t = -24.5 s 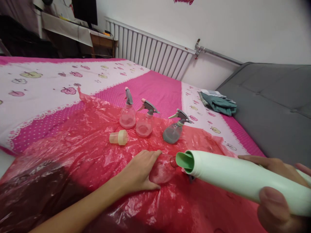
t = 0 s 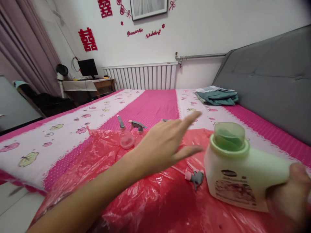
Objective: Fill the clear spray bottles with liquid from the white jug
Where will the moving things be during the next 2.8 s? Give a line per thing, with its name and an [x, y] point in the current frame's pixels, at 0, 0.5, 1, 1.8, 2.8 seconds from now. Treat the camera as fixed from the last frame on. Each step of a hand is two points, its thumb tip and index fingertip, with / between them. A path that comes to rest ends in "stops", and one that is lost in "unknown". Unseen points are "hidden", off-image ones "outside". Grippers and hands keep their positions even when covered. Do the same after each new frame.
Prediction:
white detergent jug: [248, 176] [259, 178] [221, 146] [223, 142] [226, 146]
translucent yellow-green jug cap: [229, 136] [263, 129] [227, 109] [229, 107] [234, 109]
clear spray bottle without nozzle: hidden [141, 162] [143, 162] [143, 162] [137, 171]
left hand: [203, 148]/[195, 121] [135, 161]/[133, 147] [143, 170]/[141, 150] [144, 169]/[141, 150] [135, 179]/[139, 154]
right hand: [288, 165]/[255, 156] [249, 172]/[282, 152] [221, 137]/[233, 134] [214, 151]/[225, 145] [203, 185]/[192, 174]

